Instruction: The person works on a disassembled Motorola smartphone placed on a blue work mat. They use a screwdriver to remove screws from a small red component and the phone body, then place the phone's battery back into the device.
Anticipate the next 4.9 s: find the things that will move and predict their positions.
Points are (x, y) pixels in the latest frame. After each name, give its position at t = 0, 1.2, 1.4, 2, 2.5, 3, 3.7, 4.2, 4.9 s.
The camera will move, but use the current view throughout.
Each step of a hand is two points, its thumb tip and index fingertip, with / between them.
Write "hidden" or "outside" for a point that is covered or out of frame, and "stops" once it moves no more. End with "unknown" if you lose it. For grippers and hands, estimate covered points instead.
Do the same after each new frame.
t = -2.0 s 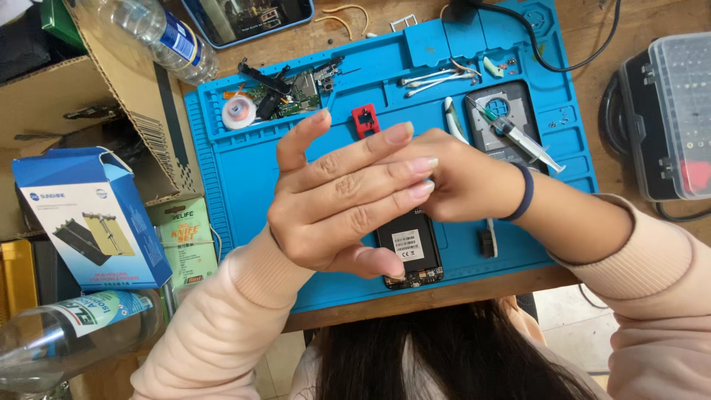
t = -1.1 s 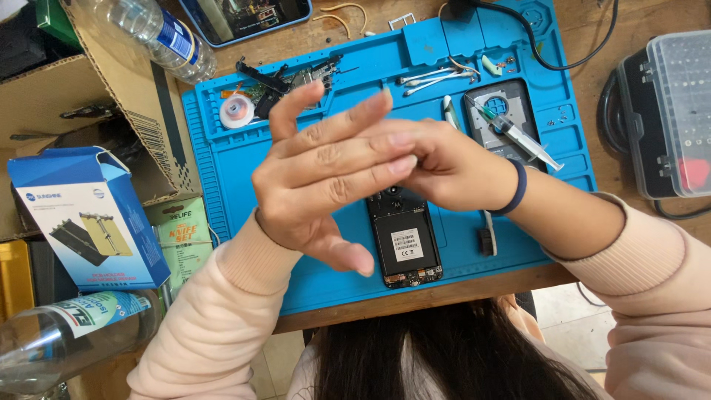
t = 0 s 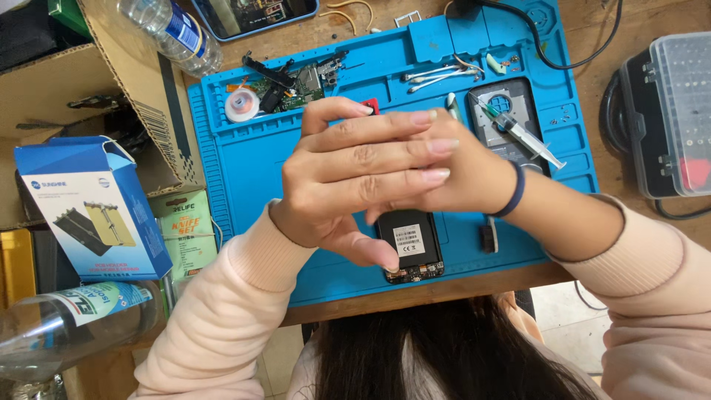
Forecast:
red and black screwdriver: hidden hidden hidden hidden (397, 150) (368, 159) (374, 137) (446, 166) (446, 174)
left hand: (394, 265)/(440, 177) (381, 160)/(369, 168) (388, 157)/(373, 166) (391, 159)/(376, 168) (392, 156)/(385, 153) (379, 154)/(368, 162) (366, 129)/(380, 103) (359, 135)/(361, 82) (379, 125)/(382, 96)
right hand: (366, 213)/(365, 179) (368, 171)/(360, 169) (363, 167)/(380, 148) (372, 167)/(394, 161) (372, 153)/(403, 144) (373, 154)/(372, 165) (359, 173)/(381, 143) (423, 171)/(414, 108) (401, 126)/(386, 108)

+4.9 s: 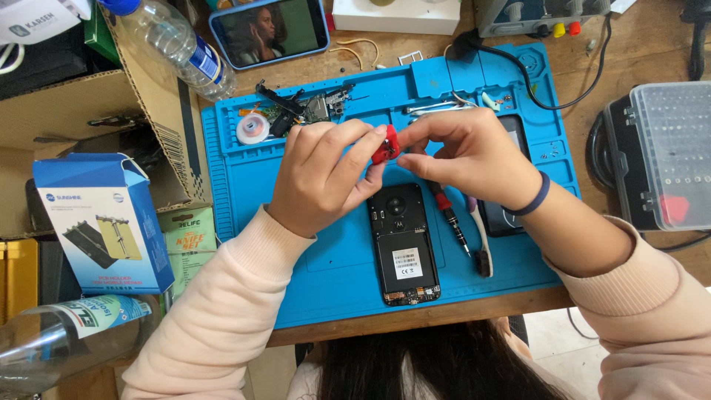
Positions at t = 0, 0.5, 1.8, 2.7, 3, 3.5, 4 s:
small red magnetizer block: (386, 144) (386, 159) (381, 152) (379, 156) (382, 169) (388, 175) (387, 176)
left hand: (382, 156)/(386, 130) (394, 175)/(382, 141) (390, 159)/(378, 149) (389, 165)/(371, 150) (393, 182)/(374, 159) (399, 194)/(387, 163) (400, 192)/(389, 166)
right hand: (402, 157)/(389, 140) (408, 174)/(395, 161) (388, 160)/(382, 152) (389, 165)/(388, 159) (394, 196)/(400, 180) (414, 177)/(407, 173) (412, 178)/(405, 172)

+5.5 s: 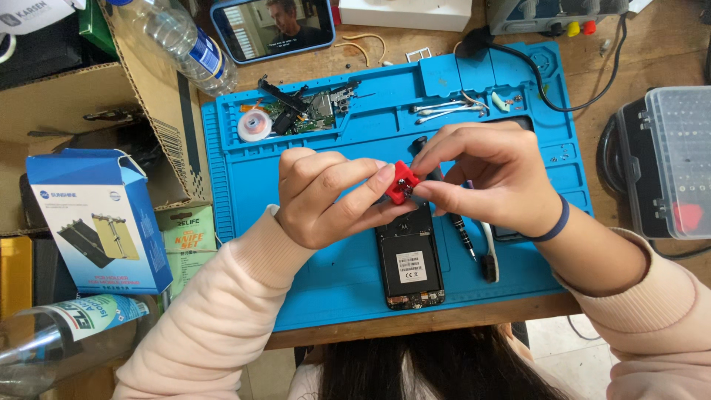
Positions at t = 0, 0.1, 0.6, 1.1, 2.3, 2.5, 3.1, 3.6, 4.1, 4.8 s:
small red magnetizer block: (401, 183) (402, 182) (401, 183) (402, 179) (406, 180) (406, 182) (380, 150) stops
left hand: (406, 197)/(397, 174) (406, 197)/(397, 174) (409, 197)/(399, 173) (405, 190)/(401, 173) (419, 205)/(394, 171) (419, 206)/(394, 172) (387, 170)/(377, 138) (388, 155)/(401, 136) (300, 115)/(369, 107) (304, 114)/(359, 105)
right hand: (420, 186)/(414, 169) (420, 190)/(413, 172) (421, 184)/(413, 174) (420, 181)/(412, 165) (421, 179)/(421, 172) (424, 175)/(425, 171) (461, 115)/(458, 124) (431, 139)/(432, 145) (419, 256)/(438, 252) (414, 261)/(418, 260)

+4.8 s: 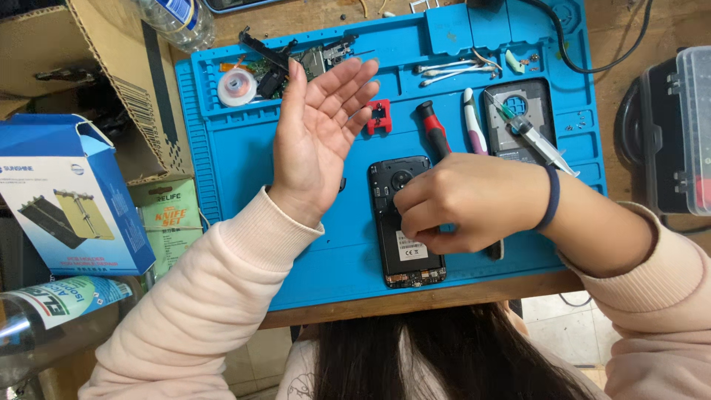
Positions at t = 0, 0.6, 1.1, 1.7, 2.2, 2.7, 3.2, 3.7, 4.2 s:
red and black screwdriver: (437, 138) (437, 138) (437, 138) (460, 118) (595, 79) (593, 121) (584, 116) (582, 109) (589, 109)
tiny screw: hidden (415, 133) (410, 136) (404, 129) (398, 122) (391, 124) (388, 123) (385, 120) (413, 129)
left hand: (293, 69)/(357, 61) (412, 143)/(420, 137) (406, 139)/(405, 139) (380, 118)/(392, 115) (387, 119)/(403, 122) (384, 120)/(399, 125) (383, 121)/(398, 122) (381, 121)/(396, 118) (364, 102)/(383, 86)
right hand: (416, 238)/(421, 237) (422, 136)/(421, 137) (409, 137)/(429, 133) (448, 118)/(451, 43) (662, 76)/(646, 48) (615, 142)/(639, 116) (615, 135)/(631, 111) (612, 128)/(624, 99) (626, 122)/(629, 88)

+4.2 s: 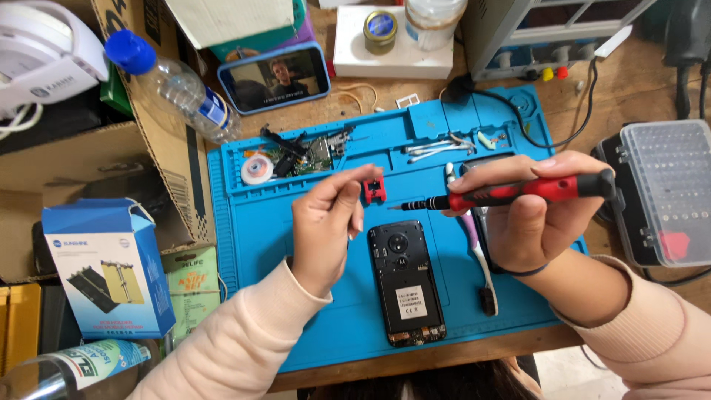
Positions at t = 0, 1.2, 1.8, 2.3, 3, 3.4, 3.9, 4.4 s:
red and black screwdriver: (511, 193) (437, 218) (428, 215) (420, 210) hidden hidden hidden hidden
left hand: (356, 183)/(373, 169) (350, 172)/(364, 163) (351, 172)/(367, 166) (357, 192)/(375, 173) (408, 225)/(426, 222) (407, 221)/(420, 218) (407, 231)/(420, 220) (402, 229)/(421, 221)
right hand: (537, 202)/(540, 176) (419, 234)/(427, 184) (410, 231)/(419, 181) (395, 226)/(403, 194) (389, 236)/(417, 209) (378, 241)/(409, 208) (389, 248)/(387, 201) (397, 242)/(372, 187)

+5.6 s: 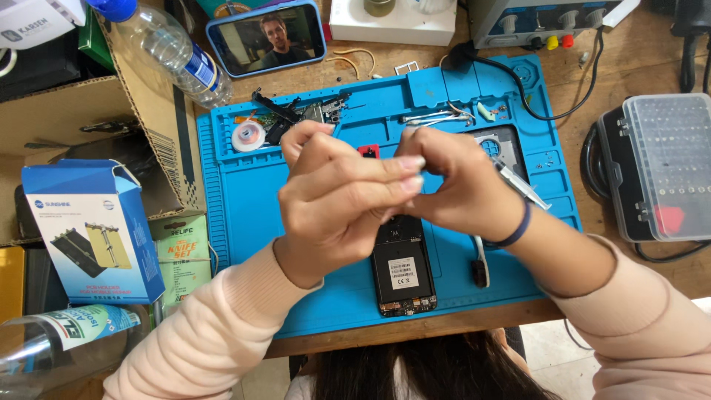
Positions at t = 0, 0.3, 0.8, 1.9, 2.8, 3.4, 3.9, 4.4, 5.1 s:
red and black screwdriver: hidden hidden hidden hidden (494, 105) (487, 111) (489, 109) (519, 145) (507, 208)
tiny screw: hidden hidden hidden hidden hidden hidden hidden (383, 165) (368, 188)
left hand: (402, 190)/(420, 189) (405, 179)/(414, 180) (394, 184)/(422, 187) (401, 194)/(423, 188) (399, 257)/(391, 247) (408, 213)/(399, 213) (405, 200)/(402, 189) (376, 171)/(371, 153) (363, 187)/(361, 170)
right hand: (379, 199)/(412, 180) (382, 192)/(386, 198) (376, 207)/(416, 177) (383, 203)/(398, 181) (468, 113)/(455, 121) (458, 124)/(447, 130) (459, 122)/(448, 129) (507, 146)/(505, 134) (469, 210)/(481, 188)

